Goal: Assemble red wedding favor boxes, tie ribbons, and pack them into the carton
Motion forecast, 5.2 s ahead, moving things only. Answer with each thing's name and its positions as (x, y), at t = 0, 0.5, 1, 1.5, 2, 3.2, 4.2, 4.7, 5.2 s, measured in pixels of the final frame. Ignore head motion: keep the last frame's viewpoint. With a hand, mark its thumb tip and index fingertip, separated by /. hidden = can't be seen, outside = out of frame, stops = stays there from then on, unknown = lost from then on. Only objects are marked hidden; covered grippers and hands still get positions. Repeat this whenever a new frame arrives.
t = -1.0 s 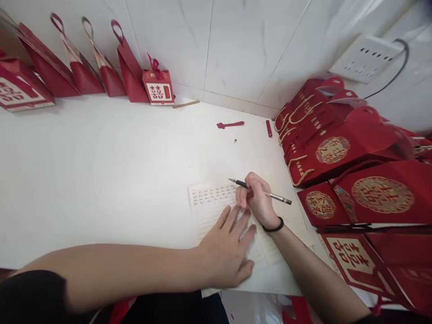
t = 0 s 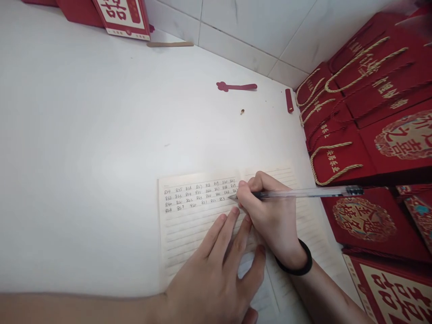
black and clear pen: (294, 193) (297, 193) (298, 193) (335, 178) (308, 189) (277, 187) hidden hidden hidden
plain red triangular favor box: (81, 11) (81, 11) (81, 11) (81, 11) (81, 11) (19, 89) (30, 225) outside outside
left hand: (257, 306)/(265, 247) (257, 306)/(265, 246) (258, 304)/(265, 246) (243, 260)/(256, 243) (230, 229)/(241, 200) unknown
right hand: (242, 182)/(259, 204) (243, 183)/(260, 204) (245, 185)/(261, 204) (283, 153)/(281, 170) (289, 154)/(265, 155) (259, 161)/(255, 165) unknown

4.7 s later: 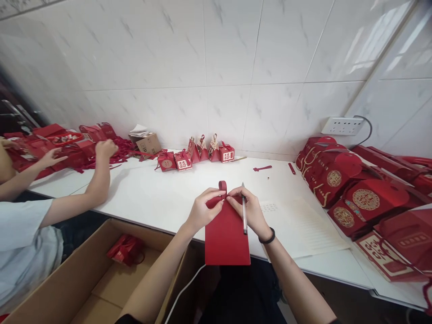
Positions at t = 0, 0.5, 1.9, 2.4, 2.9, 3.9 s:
black and clear pen: (244, 209) (245, 213) (322, 254) (324, 251) (322, 251) (304, 203)
plain red triangular favor box: (227, 232) (226, 239) (143, 267) (156, 262) (171, 256) hidden
left hand: (222, 202)/(228, 194) (219, 201)/(224, 196) (118, 282)/(114, 273) unknown
right hand: (229, 197)/(230, 197) (227, 198)/(227, 199) (314, 242)/(314, 240) (313, 243)/(314, 239) (311, 238)/(310, 236) (282, 195)/(287, 201)

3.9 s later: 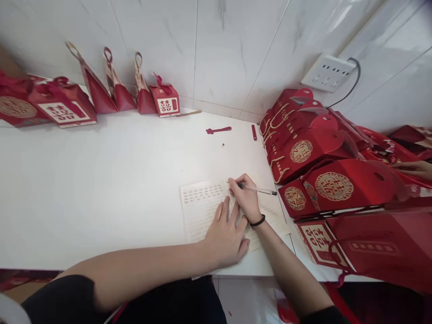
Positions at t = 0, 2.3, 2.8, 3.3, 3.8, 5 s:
black and clear pen: (254, 188) (264, 183) (262, 183) (259, 183) (178, 225) (160, 260)
triangular favor box with cartoon couple: (145, 96) (145, 96) (138, 97) (132, 109) (132, 236) (126, 260)
left hand: (250, 239)/(243, 217) (214, 193)/(216, 177) (153, 103)/(143, 87) (102, 77)/(107, 81) (98, 210)/(115, 209) (103, 244)/(117, 225)
right hand: (230, 178)/(235, 184) (244, 174)/(250, 185) unknown

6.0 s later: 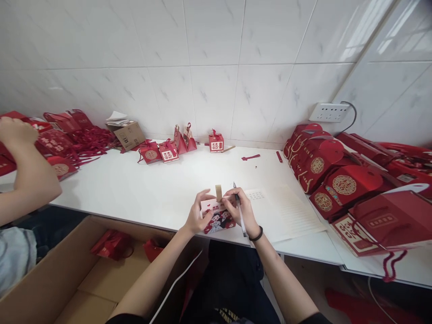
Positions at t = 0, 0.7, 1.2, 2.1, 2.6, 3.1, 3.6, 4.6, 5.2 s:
black and clear pen: (240, 211) (245, 207) (269, 220) (270, 223) (269, 222) (270, 222) (305, 216) (303, 196) (265, 201)
triangular favor box with cartoon couple: (218, 216) (218, 213) (201, 197) (81, 240) (143, 287) (155, 278) (155, 266) hidden hidden
left hand: (214, 210)/(211, 192) (214, 219)/(212, 205) (190, 193)/(199, 201) (94, 247)/(57, 250) (137, 295)/(134, 281) (155, 279)/(153, 268) (152, 222)/(151, 223) (248, 194)/(250, 192) (248, 194)/(251, 193)
right hand: (225, 198)/(228, 197) (231, 195)/(231, 193) (259, 204)/(259, 205) (260, 211)/(259, 209) (260, 211)/(259, 210) (259, 209)/(259, 208) (297, 197)/(291, 200) (291, 182)/(287, 189) (244, 195)/(252, 202)

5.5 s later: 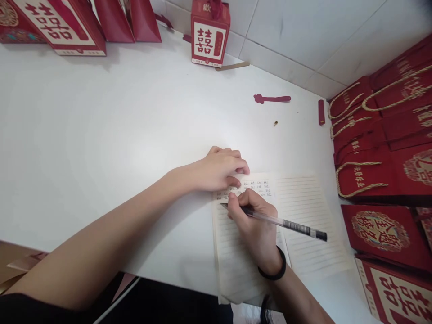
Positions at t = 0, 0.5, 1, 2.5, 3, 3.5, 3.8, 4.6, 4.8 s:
black and clear pen: (273, 221) (271, 219) (273, 219) (271, 220) (276, 217) (278, 219) (279, 219) (319, 197) (315, 201)
left hand: (240, 183)/(245, 178) (238, 183)/(245, 178) (239, 182)/(245, 179) (239, 183)/(245, 179) (240, 183)/(245, 179) (240, 183)/(245, 179) (240, 183)/(245, 179) (231, 152)/(238, 150) (201, 125)/(206, 113)
right hand: (231, 194)/(241, 216) (229, 197)/(239, 216) (233, 198)/(240, 218) (231, 197)/(239, 216) (235, 196)/(244, 215) (238, 197)/(250, 217) (238, 196)/(249, 216) (296, 172)/(287, 190) (292, 175)/(283, 191)

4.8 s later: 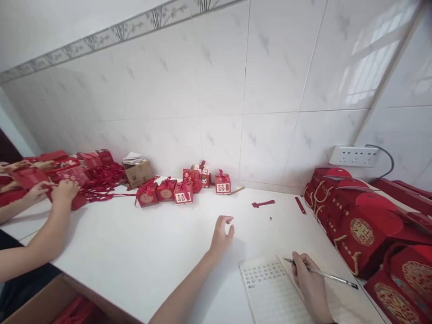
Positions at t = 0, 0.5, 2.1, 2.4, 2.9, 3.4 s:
black and clear pen: (321, 273) (312, 267) hidden hidden (293, 269) (311, 264)
red double-happiness favor box with ribbon: (184, 193) (183, 192) outside outside outside outside
left hand: (231, 226)/(232, 219) (191, 191)/(170, 191) outside unknown

